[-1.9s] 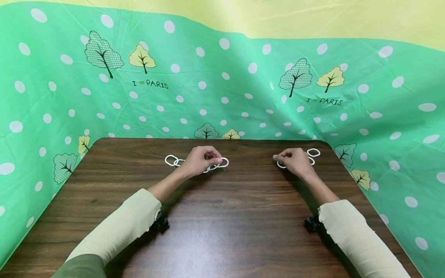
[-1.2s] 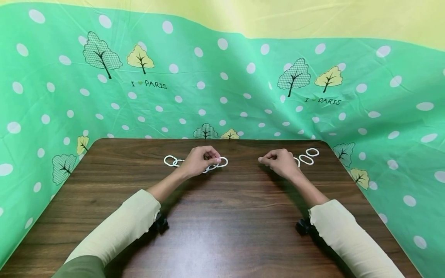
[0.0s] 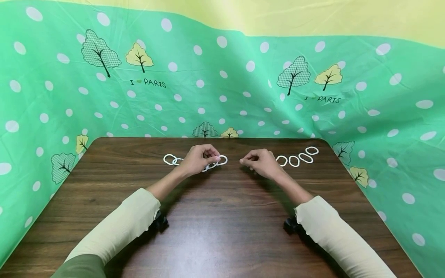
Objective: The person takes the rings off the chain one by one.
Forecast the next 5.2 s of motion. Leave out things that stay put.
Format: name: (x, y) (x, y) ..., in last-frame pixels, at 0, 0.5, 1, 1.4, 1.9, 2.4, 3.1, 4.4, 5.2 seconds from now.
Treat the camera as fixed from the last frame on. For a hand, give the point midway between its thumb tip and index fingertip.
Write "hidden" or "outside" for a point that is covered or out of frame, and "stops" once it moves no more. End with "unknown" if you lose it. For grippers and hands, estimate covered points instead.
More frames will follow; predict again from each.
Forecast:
white plastic ring: (221, 160) (221, 160) (221, 161) (221, 161) (221, 161) (221, 160) (223, 162) (222, 161) (233, 164)
right hand: (249, 163) (239, 162) (233, 163) (232, 162) (231, 161) (232, 160) (233, 159) (231, 158) (243, 159)

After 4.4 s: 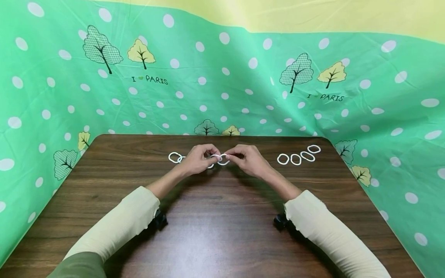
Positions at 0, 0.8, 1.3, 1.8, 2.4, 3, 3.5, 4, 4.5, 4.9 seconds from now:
white plastic ring: (224, 159) (235, 162) (244, 161) (254, 161) (263, 158) (269, 157) stops
right hand: (232, 156) (244, 158) (253, 157) (265, 156) (276, 155) (281, 153) (280, 152) (281, 152) (275, 152) (265, 154)

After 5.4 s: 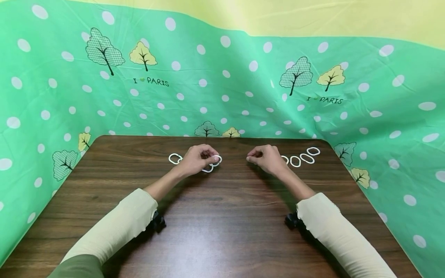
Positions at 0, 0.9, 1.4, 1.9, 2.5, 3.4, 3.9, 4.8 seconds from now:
white plastic ring chain: (197, 163) (203, 163) (206, 164) (207, 165) (208, 165) (208, 165) (209, 164) (214, 166)
right hand: (255, 158) (238, 161) (232, 156) stops

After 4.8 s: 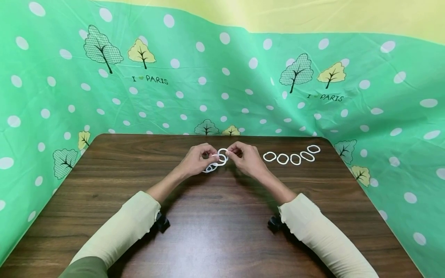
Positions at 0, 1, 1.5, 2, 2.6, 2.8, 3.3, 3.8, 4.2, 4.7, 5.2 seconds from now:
white plastic ring: (223, 155) (228, 155) (238, 159) (251, 159) (258, 160) stops
right hand: (233, 153) (239, 153) (246, 155) (260, 155) (266, 155) (266, 155) (258, 155) (246, 158) (238, 159) (233, 159) (233, 159)

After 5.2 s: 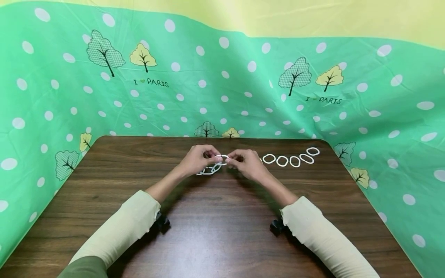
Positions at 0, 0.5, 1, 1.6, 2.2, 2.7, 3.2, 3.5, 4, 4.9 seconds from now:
white plastic ring: (222, 160) (222, 158) (223, 157) (222, 157) (218, 159) (220, 156) (220, 155) (221, 153) (223, 155) (236, 154)
left hand: (227, 160) (224, 164) (222, 172) (223, 166) (223, 163) (223, 163) (223, 163) (225, 163) (226, 164) (220, 159)
right hand: (232, 161) (233, 160) (235, 159) (233, 160) (230, 161) (232, 157) (232, 156) (232, 155) (233, 156) (248, 153)

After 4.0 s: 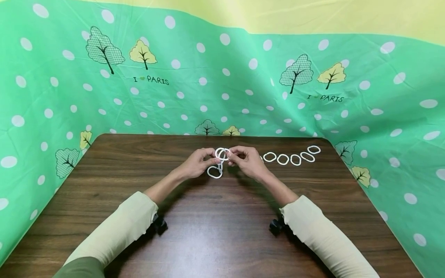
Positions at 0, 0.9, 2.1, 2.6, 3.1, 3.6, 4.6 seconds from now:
white plastic ring: (223, 154) (236, 152) (243, 162) stops
right hand: (233, 155) (248, 152) (257, 162) (253, 158) (243, 153) (231, 153) (231, 153)

